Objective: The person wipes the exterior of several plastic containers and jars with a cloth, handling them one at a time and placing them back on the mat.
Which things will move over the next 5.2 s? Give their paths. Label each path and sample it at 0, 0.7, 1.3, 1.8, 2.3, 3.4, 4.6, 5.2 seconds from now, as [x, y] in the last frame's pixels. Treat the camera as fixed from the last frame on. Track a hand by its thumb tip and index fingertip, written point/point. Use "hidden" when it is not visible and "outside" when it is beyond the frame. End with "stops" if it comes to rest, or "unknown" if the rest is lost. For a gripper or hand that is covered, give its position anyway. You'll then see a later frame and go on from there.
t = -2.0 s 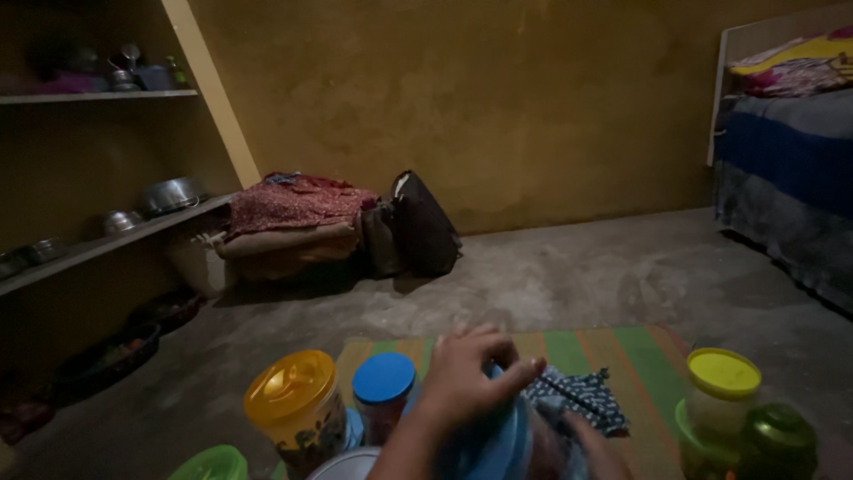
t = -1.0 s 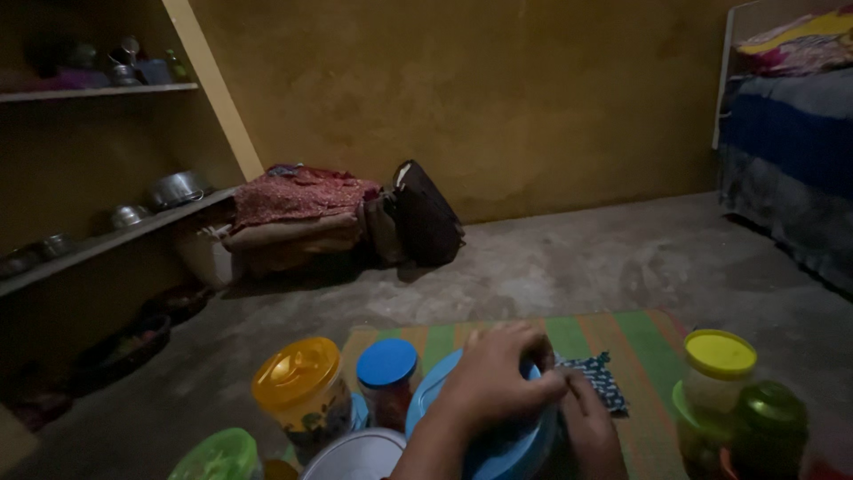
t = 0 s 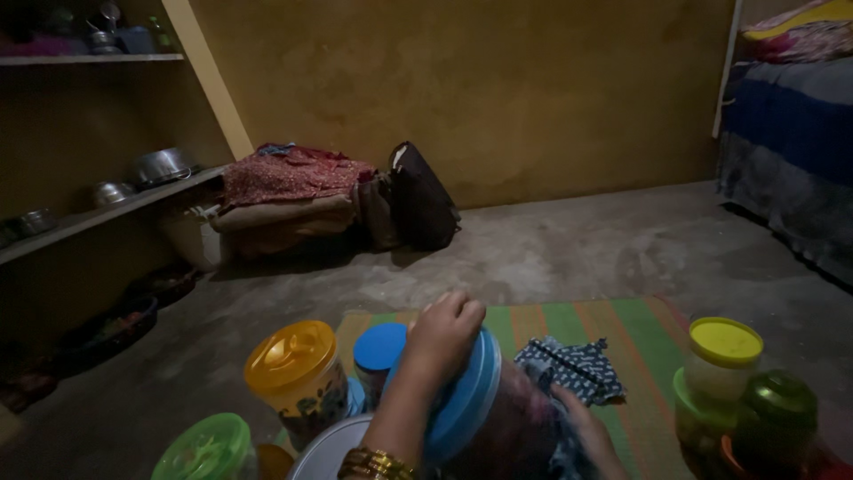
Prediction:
large floral jar with light blue lid: [482, 411] [514, 406] [517, 416] [525, 414] [518, 412] [518, 403] [506, 414] [509, 420]
grey-blue wiping cloth: [561, 433] [575, 456] [586, 454] [590, 454] [550, 372] [539, 405] [569, 456] [554, 381]
left hand: [474, 321]/[474, 316] [592, 366]/[567, 347] [589, 372]/[531, 319] [547, 335]/[498, 319] [512, 333]/[480, 322] [518, 310]/[480, 313] [580, 358]/[574, 334] [556, 366]/[513, 305]
right hand: [562, 391]/[544, 397] [578, 379]/[563, 363] [576, 364]/[550, 367] [585, 366]/[559, 370] [553, 346]/[534, 323] [573, 389]/[578, 360] [571, 386]/[557, 370] [583, 342]/[555, 317]

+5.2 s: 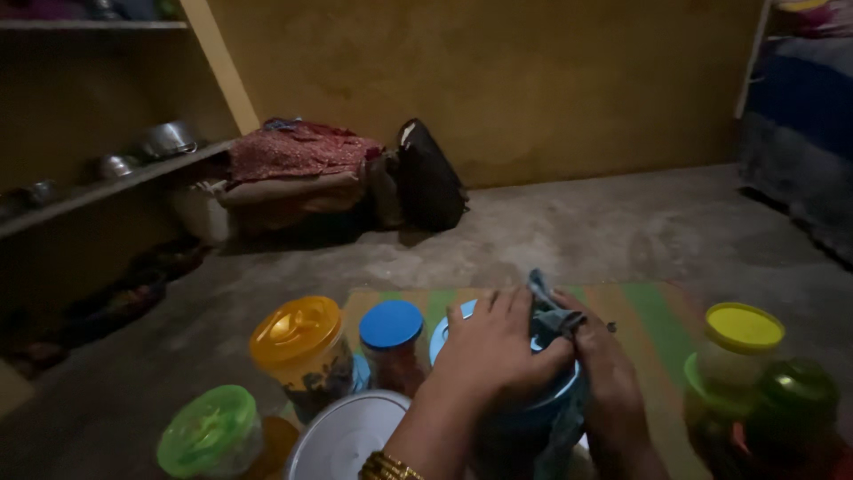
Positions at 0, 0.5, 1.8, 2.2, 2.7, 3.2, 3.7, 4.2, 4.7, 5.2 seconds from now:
large floral jar with light blue lid: [520, 397] [525, 395] [529, 402] [533, 404] [541, 402] [525, 388] [527, 393] [530, 395] [531, 383] [535, 403]
grey-blue wiping cloth: [566, 360] [581, 432] [591, 425] [603, 390] [588, 349] [557, 340] [566, 329] [572, 343] [566, 344] [585, 368]
left hand: [571, 344]/[525, 283] [571, 324]/[508, 288] [574, 336]/[539, 298] [571, 331]/[533, 294] [536, 324]/[518, 302] [507, 305]/[493, 288] [535, 314]/[538, 281] [529, 320]/[515, 281] [537, 309]/[489, 295] [534, 308]/[524, 281]
right hand: [598, 321]/[569, 296] [592, 344]/[565, 340] [593, 337]/[567, 341] [616, 319]/[603, 332] [612, 313]/[586, 311] [587, 351]/[571, 320] [589, 327]/[572, 305] [590, 310]/[557, 296] [588, 349]/[567, 323] [604, 304]/[564, 297]

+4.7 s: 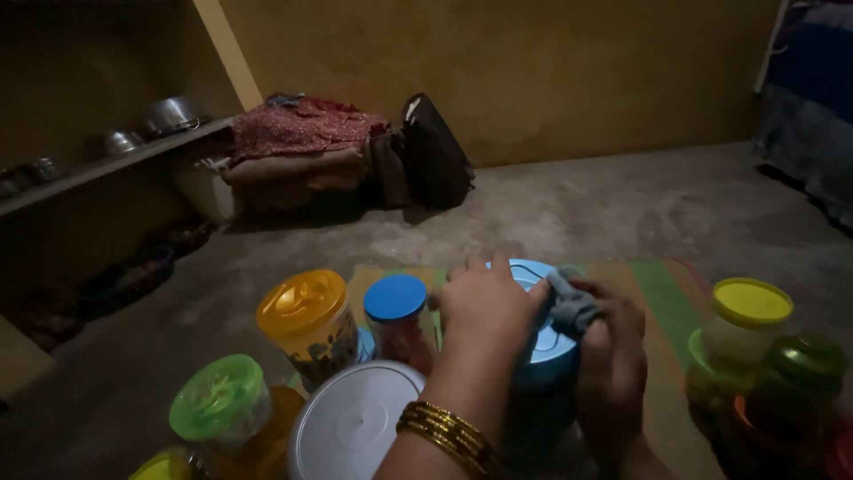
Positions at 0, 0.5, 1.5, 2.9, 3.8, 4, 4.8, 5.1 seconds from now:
large floral jar with light blue lid: [536, 357] [539, 376] [533, 365] [538, 362] [533, 348] [530, 366] [519, 375] [517, 372]
grey-blue wiping cloth: [573, 317] [590, 343] [578, 373] [589, 353] [578, 365] [583, 409] stops
left hand: [544, 284]/[495, 270] [541, 282]/[532, 255] [532, 269]/[509, 264] [536, 267]/[498, 272] [544, 258]/[510, 248] [563, 283]/[538, 258] [542, 293]/[525, 266] [539, 284]/[517, 261]
right hand: [596, 322]/[575, 297] [613, 279]/[571, 272] [610, 313]/[581, 293] [626, 330]/[608, 308] [622, 324]/[602, 301] [603, 323]/[575, 320] [583, 329]/[571, 325] [575, 330]/[559, 327]

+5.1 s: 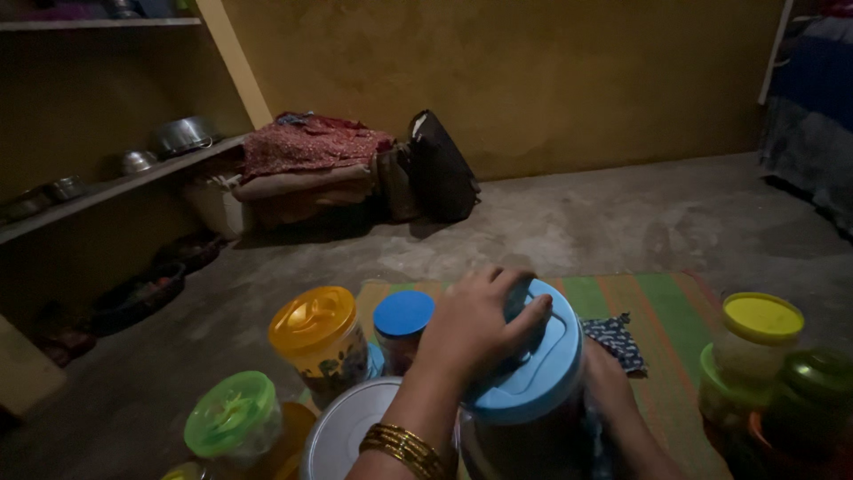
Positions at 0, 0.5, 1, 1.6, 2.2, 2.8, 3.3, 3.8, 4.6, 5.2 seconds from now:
large floral jar with light blue lid: [526, 387] [520, 380] [530, 399] [531, 352] [520, 356] [521, 362] [507, 361] [530, 361] [498, 360] [542, 364]
grey-blue wiping cloth: [592, 427] [574, 391] [606, 428] [589, 409] [560, 386] [576, 412] [559, 379] [558, 386] [536, 404] [607, 362]
left hand: [545, 300]/[524, 278] [511, 294]/[502, 267] [538, 334]/[535, 290] [573, 311]/[499, 269] [527, 339]/[511, 280] [509, 334]/[476, 305] [475, 321]/[456, 311] [521, 301]/[467, 287] [462, 302]/[411, 320] [552, 345]/[504, 312]
right hand: [584, 344]/[568, 341] [586, 341]/[569, 335] [582, 347]/[560, 350] [612, 359]/[595, 363] [577, 339]/[576, 314] [572, 341]/[557, 362] [566, 334]/[560, 318] [566, 340]/[567, 312] [569, 374]/[548, 377] [655, 311]/[633, 300]

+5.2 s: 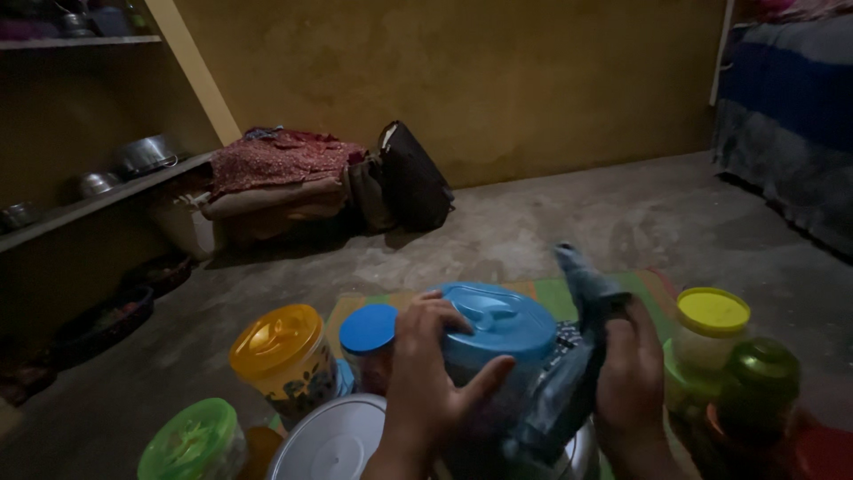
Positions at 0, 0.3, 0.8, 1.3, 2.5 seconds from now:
large floral jar with light blue lid: [498, 376] [467, 379] [485, 378] [491, 380] [499, 394]
grey-blue wiping cloth: [568, 367] [484, 346] [494, 351] [482, 363] [498, 355]
left hand: [508, 356]/[462, 325] [434, 339]/[404, 301] [453, 345]/[430, 332] [456, 350]/[434, 326] [438, 327]/[427, 331]
right hand: [610, 314]/[591, 304] [511, 354]/[493, 331] [491, 278]/[476, 263] [418, 328]/[416, 321] [434, 316]/[423, 312]

